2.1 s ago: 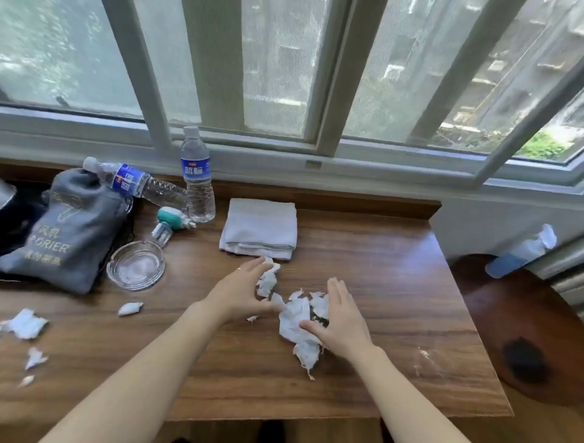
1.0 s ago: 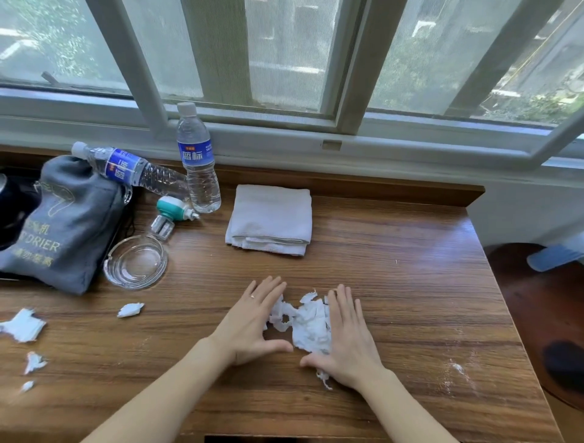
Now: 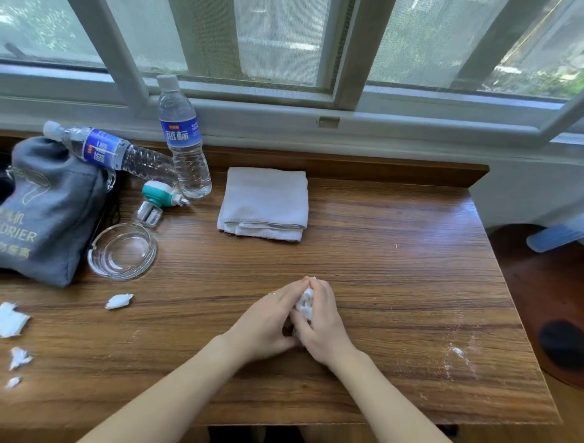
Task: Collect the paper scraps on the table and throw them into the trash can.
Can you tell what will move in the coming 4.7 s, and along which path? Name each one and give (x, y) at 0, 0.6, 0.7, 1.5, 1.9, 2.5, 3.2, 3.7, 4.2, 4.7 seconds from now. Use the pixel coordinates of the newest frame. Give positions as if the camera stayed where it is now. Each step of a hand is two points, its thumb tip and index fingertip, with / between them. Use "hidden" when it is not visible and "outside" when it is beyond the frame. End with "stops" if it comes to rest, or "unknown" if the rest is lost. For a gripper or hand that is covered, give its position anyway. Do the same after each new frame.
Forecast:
larger bunch of white paper scraps: (306, 306) (312, 303) (317, 297) (527, 355) outside (515, 413) hidden hidden hidden hidden
left hand: (302, 336)/(311, 278) (313, 305)/(318, 286) (318, 309)/(325, 281) (503, 373)/(537, 345) outside (527, 419)/(518, 399) (504, 411)/(500, 392) outside (422, 305)/(419, 290) (184, 310)/(184, 291)
right hand: (293, 307)/(305, 278) (309, 301)/(314, 273) (317, 294)/(318, 269) (547, 354)/(525, 323) outside (509, 410)/(503, 408) (501, 407)/(499, 402) unknown

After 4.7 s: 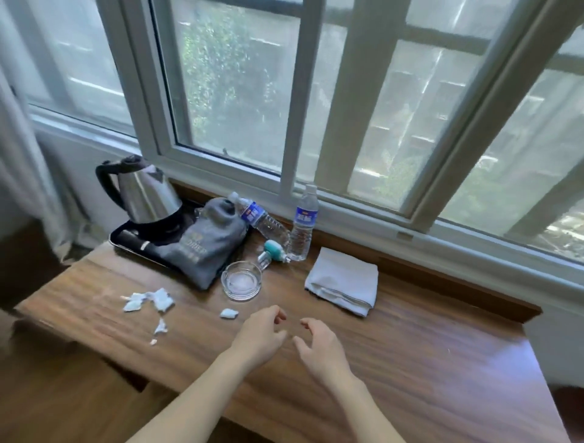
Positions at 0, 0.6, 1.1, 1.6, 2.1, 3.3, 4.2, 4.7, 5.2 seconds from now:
smaller bunch of white paper scraps: (155, 304) (155, 304) (171, 307) (174, 309) (179, 316) (180, 326) (240, 305) (389, 387) outside
left hand: (285, 329)/(286, 317) (202, 304)/(205, 290) (149, 329)/(155, 279) (137, 316)/(159, 279) (144, 321)/(167, 288) (163, 313)/(168, 308) (219, 296)/(218, 296) (391, 386)/(391, 382) outside
right hand: (295, 334)/(302, 316) (208, 314)/(219, 297) (192, 311)/(214, 294) (144, 329)/(184, 296) (149, 331)/(183, 291) (157, 313)/(170, 324) (225, 300)/(227, 305) (394, 395)/(391, 397) outside

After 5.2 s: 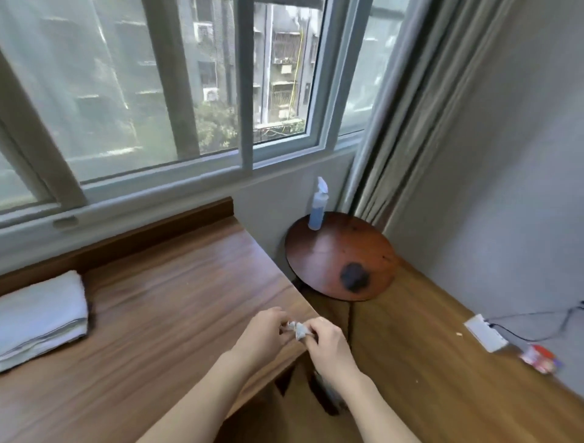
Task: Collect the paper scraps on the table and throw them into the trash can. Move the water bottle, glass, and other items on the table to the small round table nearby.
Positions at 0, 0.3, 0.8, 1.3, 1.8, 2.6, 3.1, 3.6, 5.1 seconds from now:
smaller bunch of white paper scraps: (299, 330) (355, 331) (375, 351) (360, 365) hidden hidden hidden hidden hidden
left hand: (295, 328)/(291, 330) (351, 325)/(353, 322) (365, 347)/(367, 352) (357, 369)/(365, 367) (356, 370)/(355, 362) (350, 290)/(346, 283) (270, 277)/(270, 265) (99, 324)/(95, 304) outside
right hand: (302, 331)/(300, 337) (357, 332)/(355, 336) (373, 359)/(376, 359) (361, 371)/(358, 369) (366, 372)/(363, 366) (355, 290)/(353, 284) (277, 280)/(271, 270) (107, 325)/(112, 305) outside

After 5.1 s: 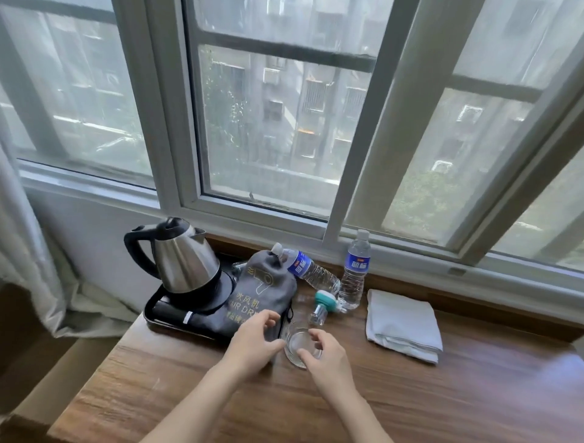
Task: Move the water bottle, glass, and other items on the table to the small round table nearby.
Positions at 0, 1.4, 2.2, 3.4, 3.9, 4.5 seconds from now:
water bottle with blue label: (355, 270) (353, 272) (355, 274) outside outside outside
water bottle with blue label: (308, 269) (304, 272) (332, 265) outside outside outside
left hand: (283, 342)/(280, 320) (310, 265)/(286, 274) (342, 268)/(330, 247) outside outside outside
right hand: (299, 351)/(306, 333) (340, 260)/(367, 250) (342, 265)/(363, 255) outside outside outside

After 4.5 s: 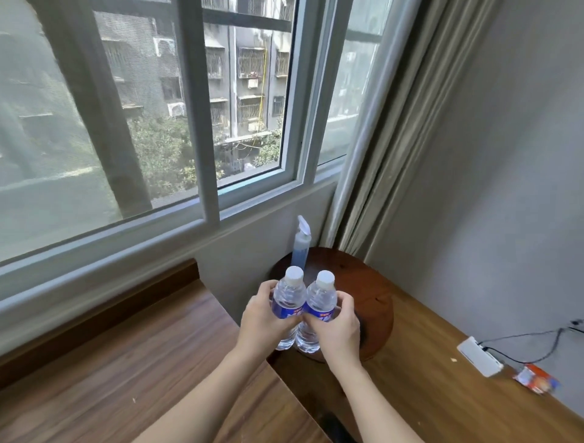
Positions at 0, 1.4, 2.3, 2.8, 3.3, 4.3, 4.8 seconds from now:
water bottle with blue label: (318, 311) (343, 248) stops
water bottle with blue label: (288, 307) (328, 248) stops
left hand: (309, 315)/(286, 284) (341, 245)/(328, 235) (336, 236)/(324, 223) (210, 289)/(193, 269) outside outside outside
right hand: (300, 314)/(330, 294) (337, 248)/(350, 239) (327, 225)/(335, 211) (204, 285)/(201, 259) outside outside outside

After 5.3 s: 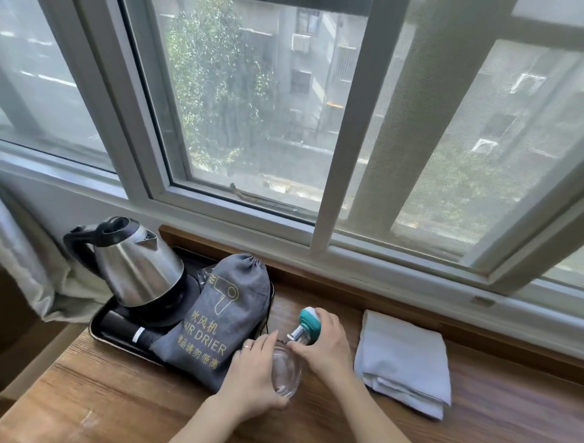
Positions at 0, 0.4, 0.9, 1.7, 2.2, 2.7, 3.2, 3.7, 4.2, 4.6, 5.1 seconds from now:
round glass ashtray: (277, 370) (339, 370) outside outside outside outside outside outside outside stops
teal and white plug-in mosquito repeller: (308, 325) (384, 337) outside outside outside outside outside outside outside outside hidden
left hand: (291, 396)/(276, 324) (352, 405)/(339, 322) outside/(548, 411) outside outside outside outside outside outside outside outside
right hand: (288, 341)/(312, 307) (363, 350)/(401, 325) outside outside outside outside outside outside outside outside outside

